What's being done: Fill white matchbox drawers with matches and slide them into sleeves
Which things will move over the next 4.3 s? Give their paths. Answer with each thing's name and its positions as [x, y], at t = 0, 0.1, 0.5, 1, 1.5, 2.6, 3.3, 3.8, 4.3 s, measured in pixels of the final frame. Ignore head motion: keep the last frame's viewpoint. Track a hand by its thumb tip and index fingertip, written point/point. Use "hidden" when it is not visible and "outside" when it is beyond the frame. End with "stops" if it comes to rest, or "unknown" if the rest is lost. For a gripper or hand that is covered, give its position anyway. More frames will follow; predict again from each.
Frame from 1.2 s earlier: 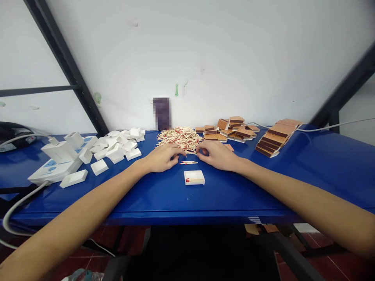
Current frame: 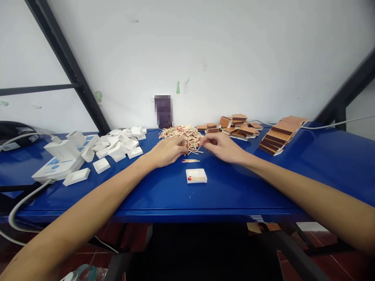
left hand: [183, 152]/[187, 154] [185, 152]/[186, 154] [184, 144]/[187, 146] [183, 147]/[184, 150] [182, 152]/[188, 153] [179, 155]/[185, 157] [178, 157]/[180, 159] [186, 157]/[185, 158] [187, 156]/[188, 156]
right hand: [205, 146]/[201, 148] [205, 147]/[200, 150] [199, 148]/[197, 150] [196, 152]/[192, 153] [198, 154]/[192, 157] [196, 158]/[189, 159] [195, 157]/[195, 160] [197, 153]/[196, 153] [197, 153]/[201, 155]

